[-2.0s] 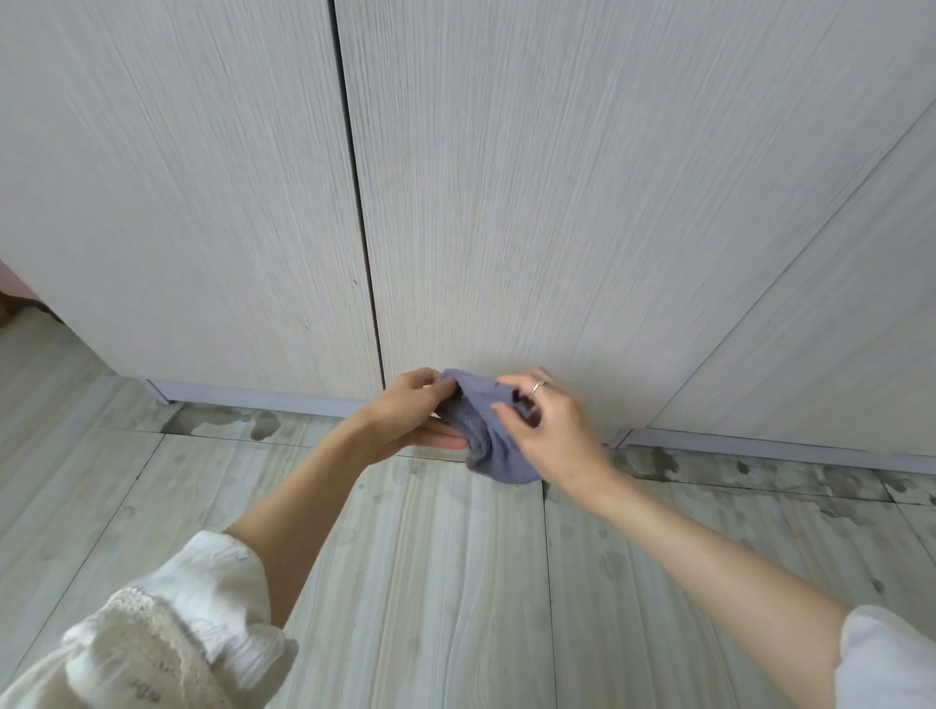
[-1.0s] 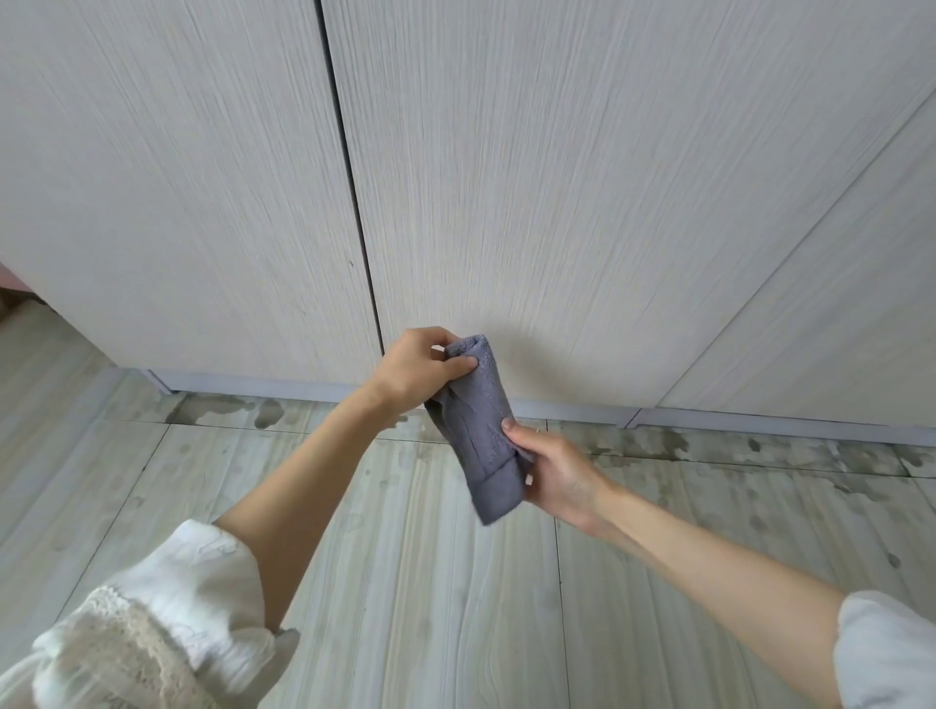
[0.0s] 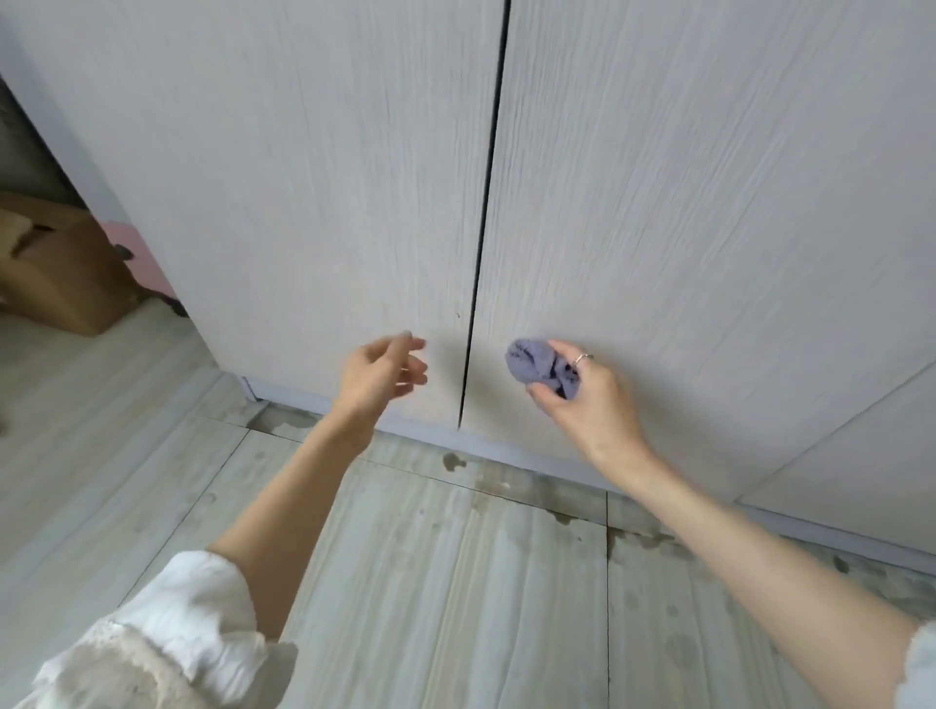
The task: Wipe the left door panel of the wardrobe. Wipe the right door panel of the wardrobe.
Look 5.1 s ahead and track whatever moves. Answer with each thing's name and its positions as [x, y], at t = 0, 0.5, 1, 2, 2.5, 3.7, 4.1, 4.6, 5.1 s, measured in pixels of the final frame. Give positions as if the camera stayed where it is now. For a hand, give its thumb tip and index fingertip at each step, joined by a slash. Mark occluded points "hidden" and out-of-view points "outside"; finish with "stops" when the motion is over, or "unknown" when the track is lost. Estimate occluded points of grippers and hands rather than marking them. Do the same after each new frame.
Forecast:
purple cleaning cloth: [540, 367] [425, 315] [373, 293] [389, 359] [447, 405] [637, 311] hidden hidden hidden
left hand: [407, 335]/[427, 348] [295, 287]/[269, 281] [279, 330]/[276, 338] [265, 296]/[275, 311] [286, 282]/[296, 295] [641, 299]/[607, 324] unknown
right hand: [533, 384]/[536, 351] [444, 319]/[415, 309] [393, 304]/[361, 284] [397, 363]/[392, 362] [486, 445]/[467, 427] [624, 291]/[611, 296] unknown

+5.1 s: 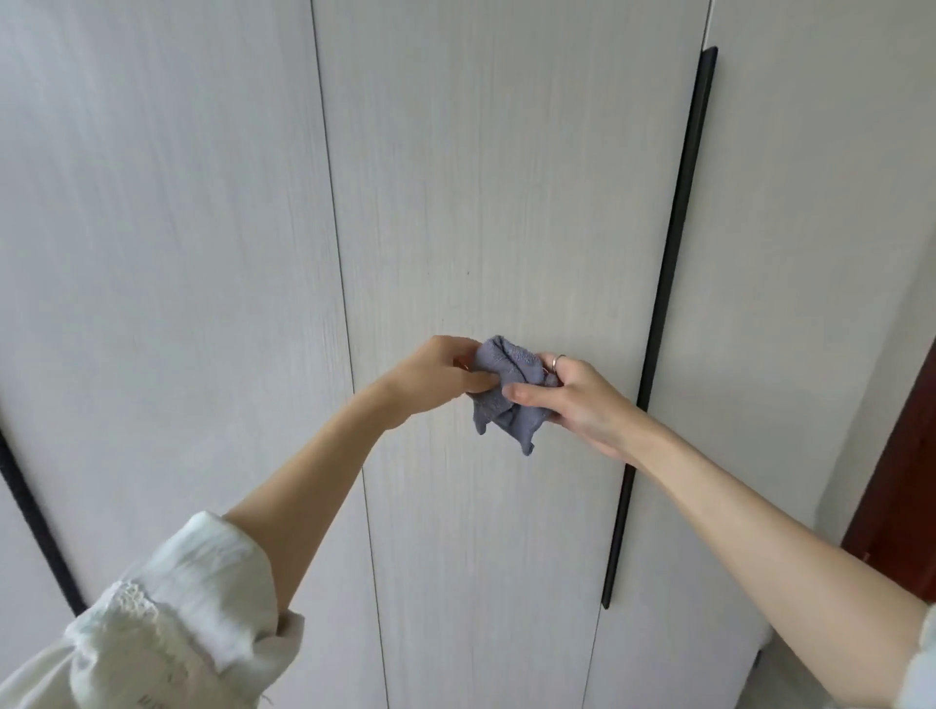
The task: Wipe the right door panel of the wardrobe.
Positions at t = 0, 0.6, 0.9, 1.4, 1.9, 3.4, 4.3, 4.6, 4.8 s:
purple cleaning cloth: [510, 389] outside outside outside outside outside outside outside outside
left hand: [491, 379]/[496, 378] outside outside outside outside outside outside outside outside
right hand: [502, 389]/[502, 375] outside outside outside outside outside outside outside outside

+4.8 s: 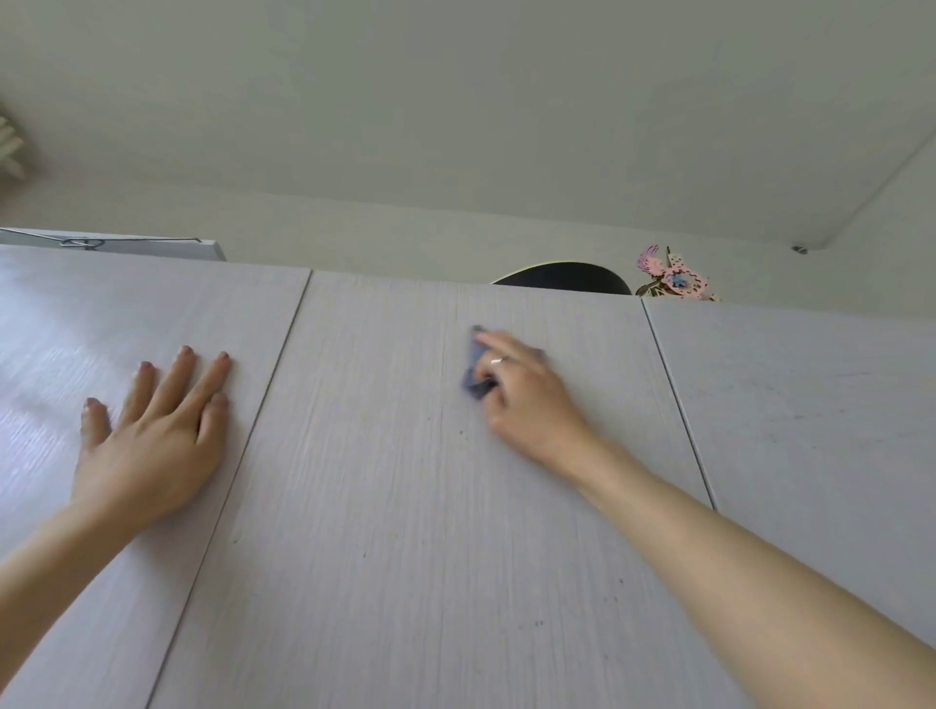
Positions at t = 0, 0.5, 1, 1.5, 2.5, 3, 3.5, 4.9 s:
purple cleaning cloth: [480, 365] [625, 350] [586, 403] [526, 366] [279, 401] [292, 424] [385, 429] [576, 446]
left hand: [210, 393]/[216, 344] [208, 402]/[215, 352] [197, 439]/[208, 381] [192, 449]/[198, 384] [176, 468]/[186, 405] [152, 498]/[167, 431] [153, 514]/[171, 443] [156, 540]/[167, 467]
right hand: [498, 379]/[473, 378] [637, 366]/[618, 332] [599, 418]/[589, 379] [536, 384]/[522, 361] [261, 419]/[262, 375] [294, 431]/[282, 385] [379, 447]/[378, 411] [587, 468]/[566, 438]

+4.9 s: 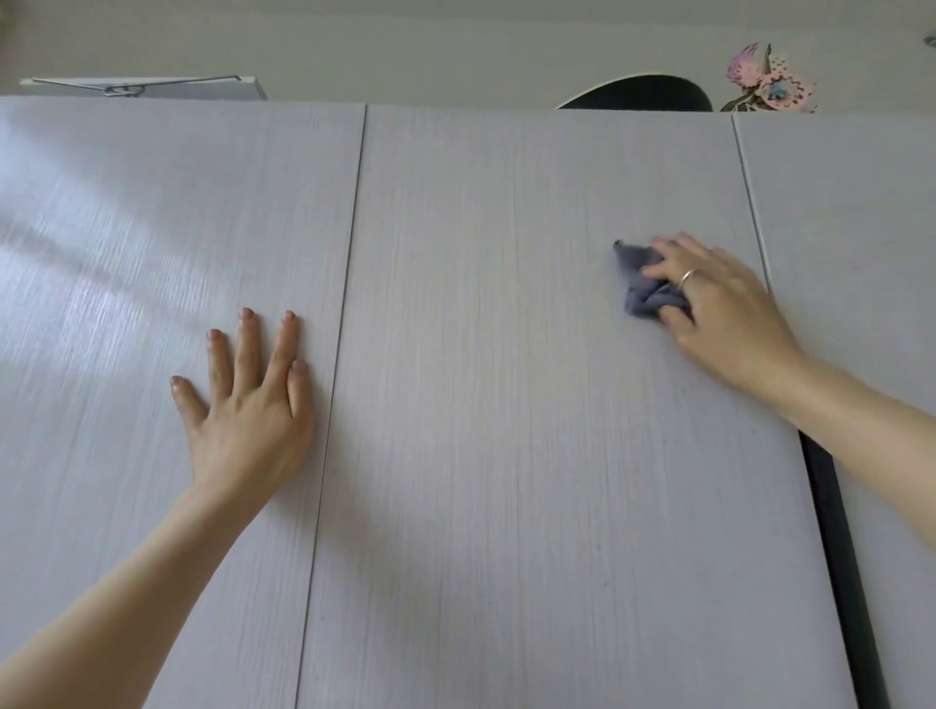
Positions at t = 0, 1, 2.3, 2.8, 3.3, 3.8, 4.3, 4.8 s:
purple cleaning cloth: [646, 281] [708, 316] [719, 391] [640, 422] [498, 434] [362, 475] [334, 494] [317, 658]
left hand: [293, 364]/[284, 308] [294, 394]/[289, 339] [293, 422]/[286, 363] [292, 425]/[285, 368] [290, 433]/[283, 372] [278, 466]/[276, 398] [270, 481]/[271, 414] [258, 525]/[257, 460]
right hand: [655, 301]/[637, 274] [713, 325]/[713, 304] [717, 419]/[723, 393] [618, 447]/[621, 412] [486, 470]/[482, 424] [366, 499]/[345, 477] [340, 522]/[324, 481] [338, 663]/[311, 634]

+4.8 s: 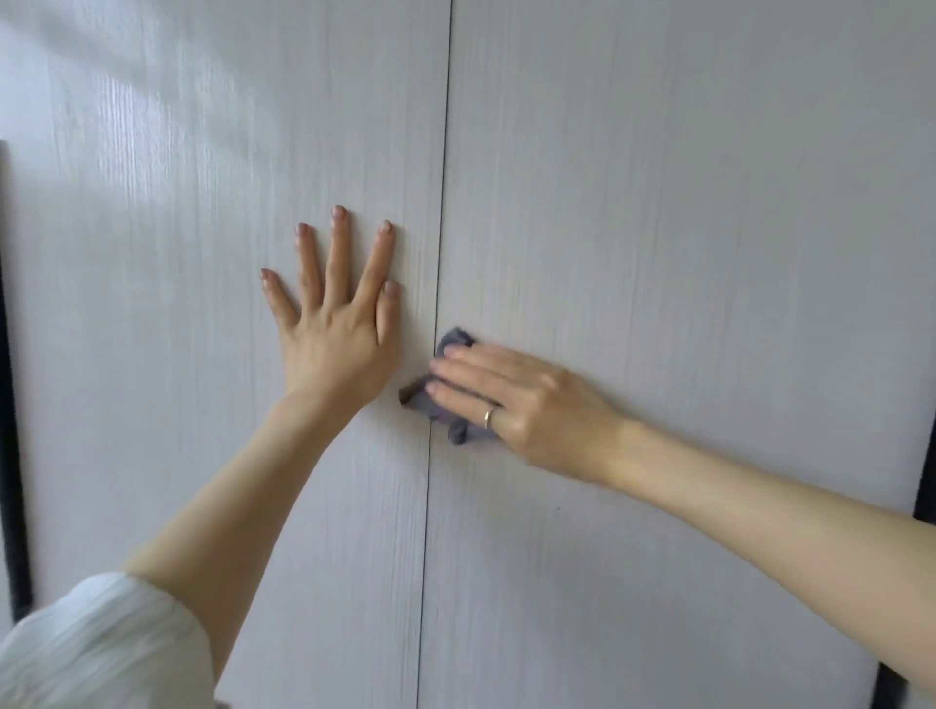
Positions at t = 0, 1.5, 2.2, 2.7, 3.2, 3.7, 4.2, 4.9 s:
purple cleaning cloth: [446, 389] [663, 474] [793, 424] [838, 410] [855, 542] [802, 645] [738, 667] [714, 492]
left hand: [383, 282]/[375, 220] [395, 345]/[382, 286] [398, 354]/[377, 296] [401, 371]/[377, 317] [400, 401]/[377, 346] [395, 452]/[375, 396] [394, 472]/[374, 416] [395, 474]/[373, 418]
right hand: [464, 394]/[439, 372] [670, 486]/[654, 456] [790, 439]/[801, 403] [842, 430]/[851, 399] [848, 554]/[863, 519] [798, 664]/[815, 627] [734, 665]/[719, 627] [703, 500]/[714, 451]

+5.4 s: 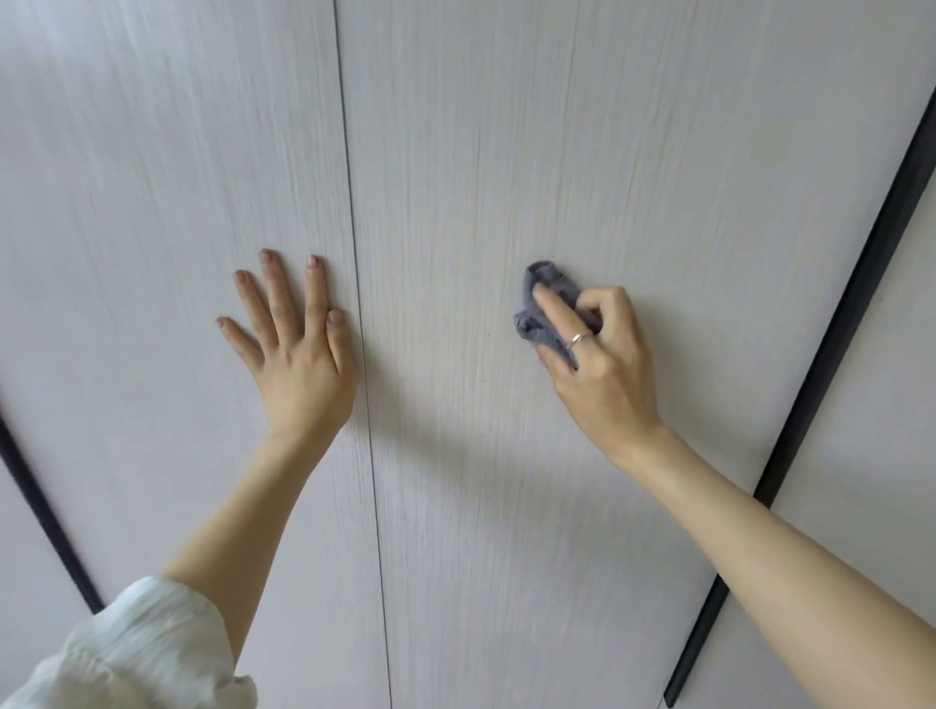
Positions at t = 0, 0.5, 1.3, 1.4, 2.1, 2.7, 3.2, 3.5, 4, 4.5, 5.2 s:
purple cleaning cloth: [550, 311] [457, 301] [402, 386] [426, 347] [421, 294] [400, 375] [464, 304] [557, 220] [538, 153] [529, 137] [390, 247]
left hand: [328, 312]/[299, 259] [329, 319]/[300, 265] [327, 338]/[314, 287] [326, 339]/[314, 287] [327, 338]/[314, 287] [326, 342]/[316, 289] [328, 344]/[322, 288] [322, 313]/[331, 267] [322, 266]/[331, 212] [321, 268]/[329, 213] [314, 320]/[309, 269]
right hand: [540, 320]/[541, 282] [450, 305]/[446, 276] [406, 381]/[393, 372] [432, 350]/[415, 327] [421, 306]/[415, 271] [411, 379]/[394, 357] [466, 270]/[434, 271] [547, 172]/[522, 178] [589, 108]/[568, 93] [529, 135]/[558, 78] [392, 263]/[382, 215]

